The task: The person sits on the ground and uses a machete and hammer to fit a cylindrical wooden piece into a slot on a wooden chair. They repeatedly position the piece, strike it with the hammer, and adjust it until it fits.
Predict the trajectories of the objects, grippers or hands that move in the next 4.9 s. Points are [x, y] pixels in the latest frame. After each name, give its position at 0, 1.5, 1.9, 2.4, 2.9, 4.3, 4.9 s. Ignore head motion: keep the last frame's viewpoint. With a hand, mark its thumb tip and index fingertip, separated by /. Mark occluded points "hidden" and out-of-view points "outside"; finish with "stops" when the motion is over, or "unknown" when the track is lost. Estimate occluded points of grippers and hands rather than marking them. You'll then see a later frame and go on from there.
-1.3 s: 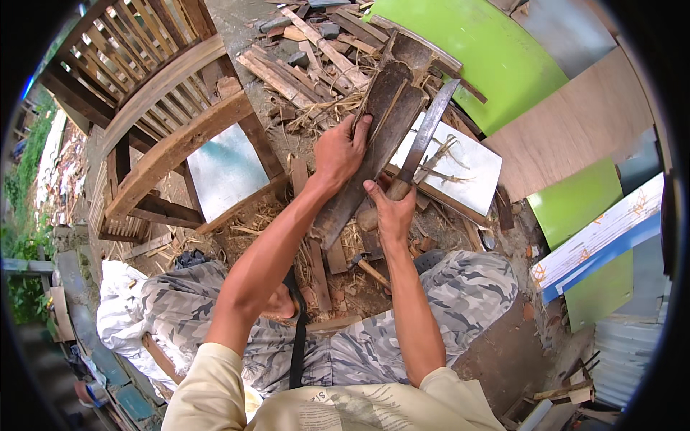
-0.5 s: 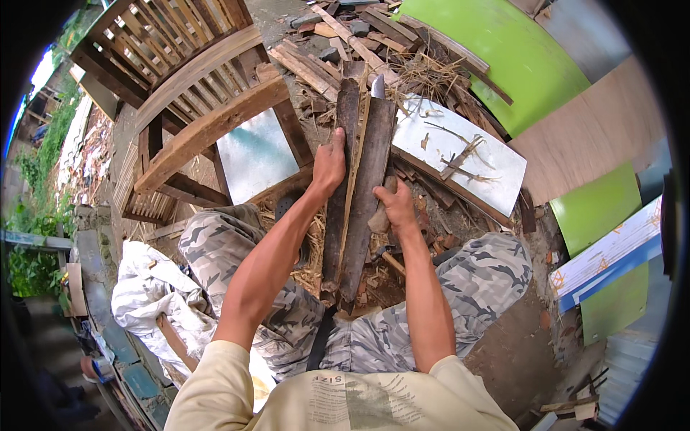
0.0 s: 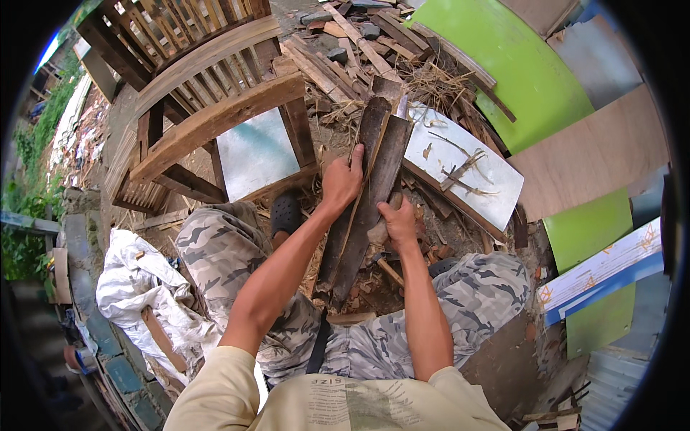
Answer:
split bamboo piece: [365, 183] [391, 203] [354, 184] [352, 135] [356, 147] stops
machete with wooden handle: [397, 172] [465, 155] [444, 124] [472, 132] [378, 139] [390, 157] [397, 159]
left hand: [360, 146]/[352, 174] [365, 225]/[372, 201] [335, 192]/[333, 173] [344, 135]/[335, 118] [351, 157]/[349, 132] [416, 103]/[439, 68] [368, 125]/[381, 108]
right hand: [378, 202]/[382, 191] [428, 171]/[434, 177] [412, 185]/[417, 183] [433, 183]/[437, 185] [375, 215]/[385, 212] [385, 203]/[394, 199] [404, 193]/[415, 190]

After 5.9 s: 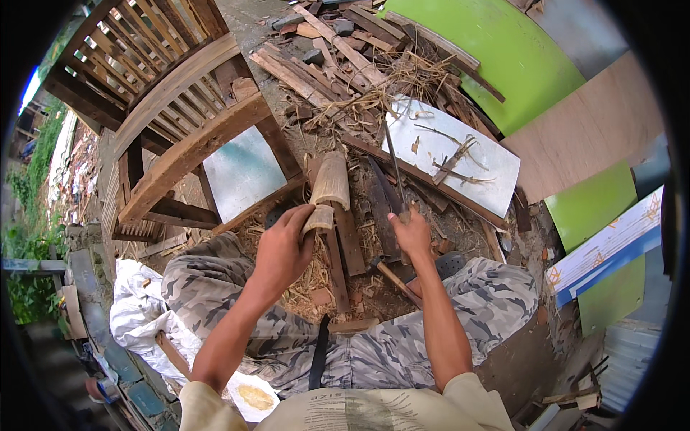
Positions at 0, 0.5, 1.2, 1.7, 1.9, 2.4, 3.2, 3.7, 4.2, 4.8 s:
split bamboo piece: [328, 194] [333, 227] [333, 228] [340, 208] [340, 213] [325, 208] [331, 185] [328, 192] [357, 179] [341, 192]
machete with wooden handle: [397, 178] [379, 235] [382, 242] stops
hand saw with wooden handle: [386, 210] [386, 210] [386, 210] [386, 210] [386, 210] [393, 202] [401, 209] [422, 185] [394, 230] [375, 222]
left hand: [309, 237]/[312, 207] [322, 301]/[312, 278] [342, 291]/[328, 286] [349, 326]/[327, 306] [351, 326]/[330, 306] [317, 274]/[302, 276] [303, 276]/[306, 267] [331, 273]/[329, 271] [332, 272]/[348, 277] [324, 275]/[338, 277]
right hand: [390, 217]/[402, 221] [390, 261]/[400, 248] [330, 245]/[336, 252] [336, 247]/[345, 229] [339, 245]/[342, 231] [397, 224]/[407, 224] [416, 236]/[420, 230] [436, 205]/[442, 217] [368, 242]/[380, 224] [356, 241]/[377, 230]

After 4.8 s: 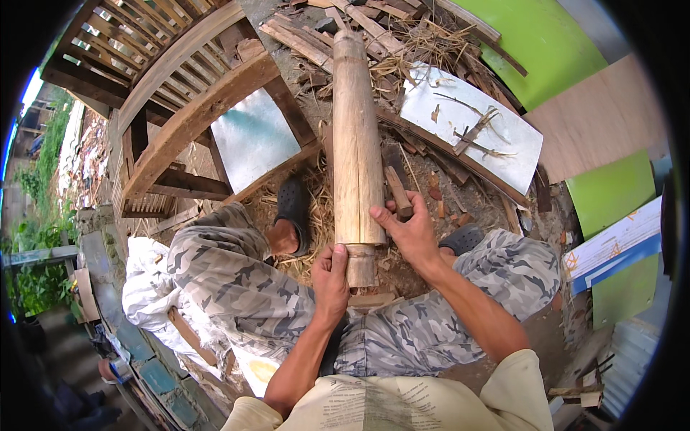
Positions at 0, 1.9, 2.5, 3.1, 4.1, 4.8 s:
split bamboo piece: [357, 156] [396, 214] [400, 213] [349, 139] [318, 191] [291, 171]
hand saw with wooden handle: [395, 185] [473, 145] [481, 153] [527, 140] [474, 127] [430, 79]
left hand: [338, 244]/[353, 247] [342, 251]/[334, 239] [385, 236]/[380, 203] [389, 214]/[370, 188] [323, 193]/[326, 189] [300, 185]/[302, 165]
right hand: [373, 209]/[395, 198] [469, 180]/[474, 182] [481, 193]/[485, 194] [525, 176]/[526, 171] [475, 166]/[480, 166] [436, 122]/[446, 125]

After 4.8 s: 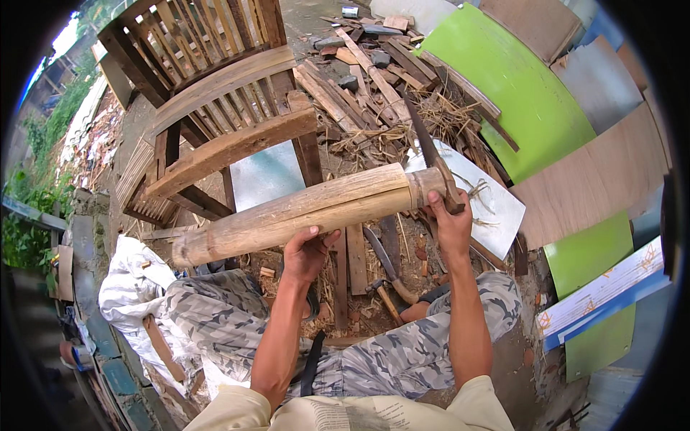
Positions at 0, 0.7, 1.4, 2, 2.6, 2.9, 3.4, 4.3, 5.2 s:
split bamboo piece: [307, 213] [220, 119] [233, 129] [239, 148] [215, 120] [236, 120] [238, 127] [236, 120] [232, 119]
hand saw with wooden handle: [432, 156] [436, 155] [429, 164] [428, 165] [425, 171] [420, 161] [361, 141] [341, 164] [335, 116]
left hand: [312, 227]/[316, 210] [235, 109]/[238, 109] [265, 112]/[261, 137] [276, 151]/[285, 104] [254, 127]/[279, 69] [260, 129]/[273, 70] [301, 84]/[276, 90] [305, 88]/[272, 87] [299, 80]/[274, 88]
right hand: [431, 191]/[438, 194] [430, 196]/[436, 195] [427, 209]/[433, 207] [424, 212]/[430, 210] [425, 213]/[429, 212] [424, 224]/[428, 220] [380, 216]/[387, 210] [350, 240]/[368, 205] [343, 181]/[355, 146]

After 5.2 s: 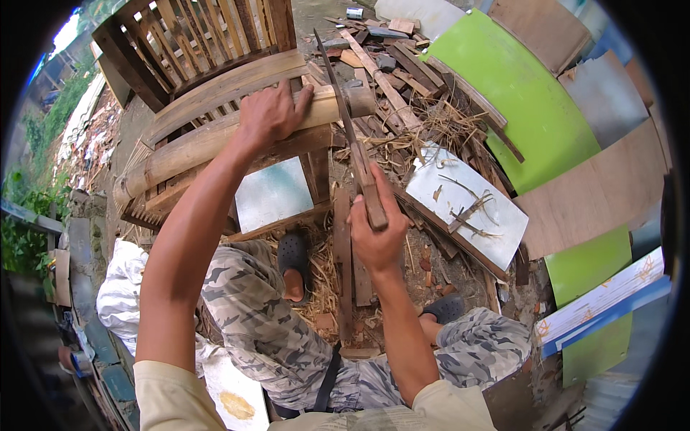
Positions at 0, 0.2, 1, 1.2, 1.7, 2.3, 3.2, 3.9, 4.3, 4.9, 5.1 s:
split bamboo piece: [237, 131] [234, 135] [240, 131] [241, 128] [231, 140] [228, 143] [228, 143] [231, 139] stops
hand saw with wooden handle: [351, 135] [357, 178] [346, 119] [348, 135] [344, 134] [350, 149] [350, 146] [354, 166] [351, 139] [350, 160] [364, 185]
left hand: [311, 91]/[282, 97] [306, 86]/[278, 94] [310, 87]/[281, 95] [310, 92]/[282, 98] [303, 97]/[265, 100] [294, 86]/[258, 102] [300, 102]/[286, 95] [310, 117]/[307, 104] [317, 128]/[310, 108] [309, 123]/[302, 108] [308, 124]/[303, 107]
right hand: [359, 204]/[372, 168] [369, 259]/[381, 225] [356, 180]/[368, 140] [351, 204]/[367, 158] [360, 204]/[371, 164] [367, 220]/[375, 181] [366, 219]/[376, 176] [372, 244]/[383, 200] [370, 208]/[380, 165] [367, 227]/[378, 184] [384, 265]/[394, 222]

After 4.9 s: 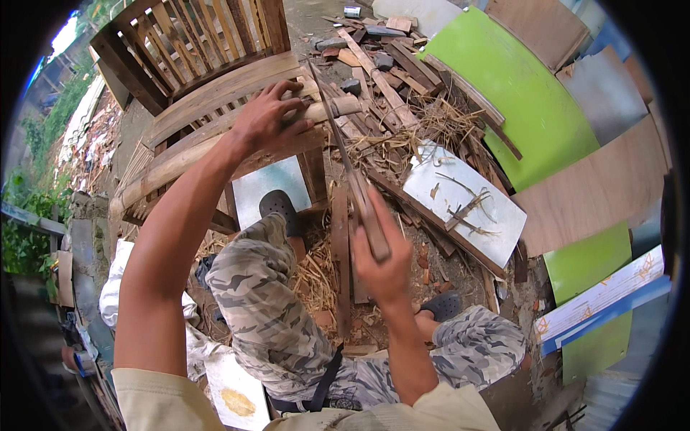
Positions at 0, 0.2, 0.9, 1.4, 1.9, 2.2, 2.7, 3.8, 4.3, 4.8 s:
hand saw with wooden handle: [346, 162] [360, 185] [346, 137] [352, 168] [360, 205] [344, 128] [351, 157] [352, 153] [347, 123] [349, 135]
left hand: [307, 124]/[300, 110] [306, 125]/[301, 109] [315, 132]/[308, 116] [314, 125]/[308, 111] [310, 126]/[305, 111] [317, 125]/[313, 109] [317, 124]/[312, 108] [314, 126]/[309, 110] [320, 124]/[316, 108] [322, 120]/[318, 104]
right hand: [362, 227]/[373, 184] [379, 263]/[389, 221] [363, 210]/[372, 170] [367, 243]/[378, 202] [381, 276]/[391, 237] [358, 198]/[369, 158] [363, 228]/[373, 188] [371, 218]/[380, 175] [362, 172]/[371, 132] [359, 196]/[371, 158]

